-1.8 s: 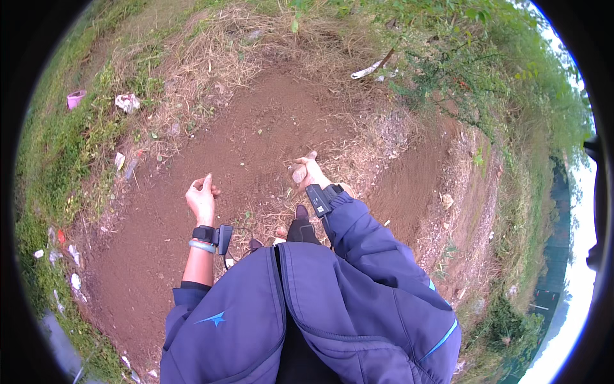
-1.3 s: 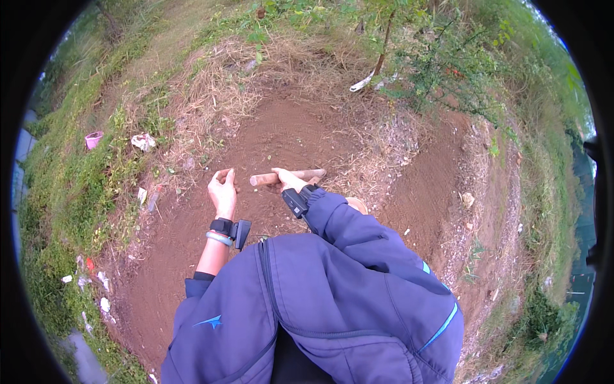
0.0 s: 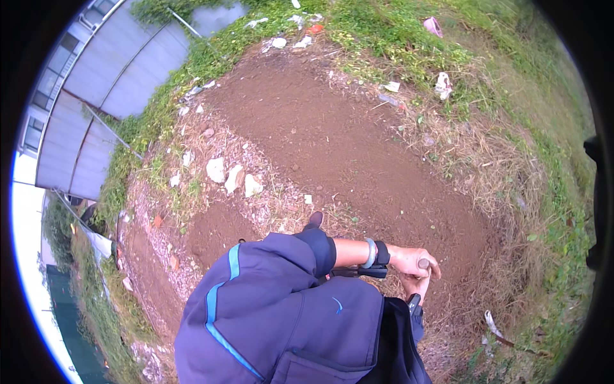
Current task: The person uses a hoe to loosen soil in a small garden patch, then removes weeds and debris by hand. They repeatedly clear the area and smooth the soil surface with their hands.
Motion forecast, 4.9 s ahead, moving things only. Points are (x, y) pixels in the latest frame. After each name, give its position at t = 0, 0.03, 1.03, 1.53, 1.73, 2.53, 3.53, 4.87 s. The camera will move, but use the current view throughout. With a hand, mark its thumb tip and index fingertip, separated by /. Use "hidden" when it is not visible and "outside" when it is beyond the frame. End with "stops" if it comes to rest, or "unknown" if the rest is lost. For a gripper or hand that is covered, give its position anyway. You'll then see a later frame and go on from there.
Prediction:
wooden-handled hoe: (420, 271) (420, 270) (350, 199) (289, 149) (278, 135) (264, 130) (218, 114) (198, 106)
left hand: (426, 277)/(438, 276) (424, 277)/(437, 276) (318, 169)/(328, 160) (262, 135)/(267, 130) (255, 123)/(259, 122) (241, 108)/(246, 110) (185, 82)/(186, 71) (174, 88)/(180, 87)
right hand: (430, 265)/(418, 259) (428, 264)/(418, 258) (349, 180)/(341, 180) (298, 148)/(292, 147) (287, 139)/(280, 140) (277, 132)/(268, 133) (221, 92)/(218, 95) (210, 107)/(207, 109)

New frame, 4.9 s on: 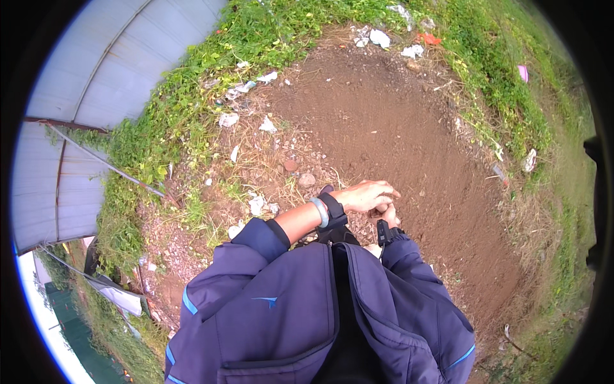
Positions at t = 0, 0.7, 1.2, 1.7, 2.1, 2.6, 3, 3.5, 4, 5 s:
wooden-handled hoe: (382, 205) (367, 191) (367, 182) (325, 135) (310, 142) (302, 133) stops
left hand: (388, 201)/(395, 196) (352, 158)/(358, 153) (353, 137)/(360, 138) (299, 103)/(306, 102) (269, 114)/(269, 116) (280, 113)/(281, 112) (283, 106)/(286, 104) (278, 104)/(282, 101) (291, 125)/(297, 122) (291, 126)/(295, 125)
right hand: (389, 199)/(378, 197) (373, 183)/(364, 181) (368, 172)/(360, 171) (334, 152)/(330, 149) (307, 140)/(307, 141) (315, 129)/(318, 127) (312, 124)/(312, 122) (306, 131)/(305, 128) (304, 136)/(304, 134) (303, 137)/(301, 135)

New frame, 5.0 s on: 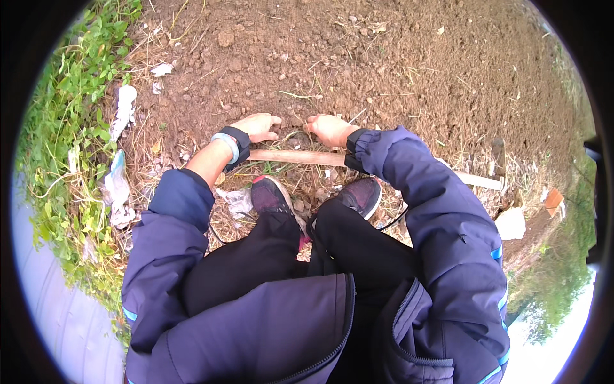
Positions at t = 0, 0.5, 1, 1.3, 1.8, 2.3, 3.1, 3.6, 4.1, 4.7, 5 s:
left hand: (274, 137)/(276, 124) (209, 163)/(212, 153) (261, 119)/(262, 108) (252, 125)/(255, 106) (260, 139)/(257, 111) (266, 141)/(276, 116) (278, 138)/(285, 118) (294, 142)/(298, 123) (285, 123)/(285, 114) (195, 147)/(186, 135) (221, 116)/(216, 102)
right hand: (320, 135)/(309, 131) (398, 200)/(390, 192) (321, 108)/(310, 104) (298, 108)/(292, 104) (303, 112)/(293, 102) (302, 120)/(284, 112) (302, 128)/(294, 119) (316, 139)/(306, 128) (290, 114)/(286, 111) (229, 125)/(226, 115) (233, 111)/(229, 103)

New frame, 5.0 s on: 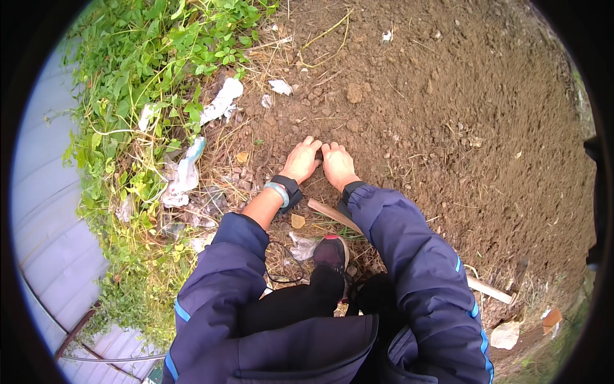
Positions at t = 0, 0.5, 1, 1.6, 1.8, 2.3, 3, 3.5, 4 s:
left hand: (317, 160)/(318, 146) (302, 131)/(296, 123) (325, 101)/(317, 96) (308, 104)/(308, 101) (318, 112)/(311, 108) (332, 114)/(320, 110) (342, 131)/(340, 141) (351, 136)/(347, 139) (355, 184)/(350, 179)
right hand: (328, 160)/(327, 151) (343, 168)/(340, 160) (394, 141)/(396, 143) (386, 133)/(389, 135) (385, 129)/(391, 125) (379, 130)/(380, 130) (371, 163)/(373, 168) (373, 183)/(377, 178) (377, 178)/(376, 181)

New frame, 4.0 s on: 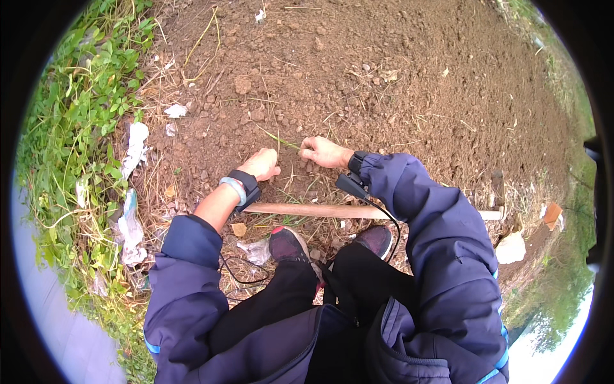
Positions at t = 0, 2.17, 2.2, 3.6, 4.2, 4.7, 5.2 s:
long green weed stem: (284, 142) (342, 137) stops
left hand: (281, 170)/(276, 167) (350, 81)/(354, 72) (350, 85)/(353, 76) (284, 73)/(278, 71) (312, 89)/(311, 86) (334, 122)/(334, 118) (359, 138)/(351, 123)
right hand: (301, 155)/(302, 157) (380, 112)/(377, 102) (375, 103)/(372, 90) (392, 118)/(402, 102) (396, 144)/(400, 124) (376, 162)/(376, 141) (401, 125)/(405, 114)

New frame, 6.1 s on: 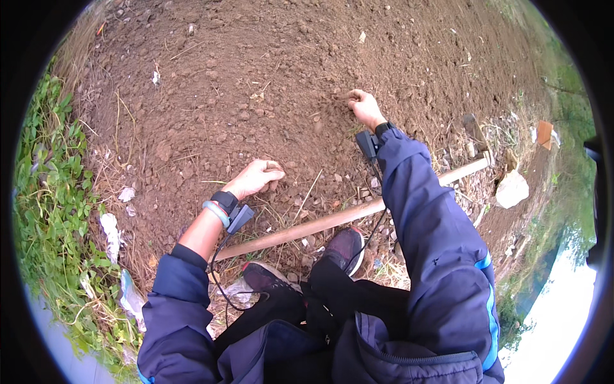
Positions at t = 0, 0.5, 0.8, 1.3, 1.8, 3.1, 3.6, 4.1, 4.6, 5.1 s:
left hand: (283, 171)/(282, 178) (236, 151)/(232, 149) (239, 156)/(235, 151) (251, 144)/(245, 141) (327, 157)/(332, 143) (336, 189)/(336, 172) (343, 196)/(351, 181) (330, 207)/(340, 206) (260, 128)/(255, 126) (198, 118)/(161, 113)
right hand: (349, 102)/(347, 95) (281, 146)/(278, 135) (260, 164)/(254, 153) (268, 184)/(264, 169) (324, 124)/(304, 130) (357, 188)/(350, 174) (362, 189)/(365, 186) (371, 193)/(377, 192) (312, 139)/(309, 128) (234, 88)/(231, 82)

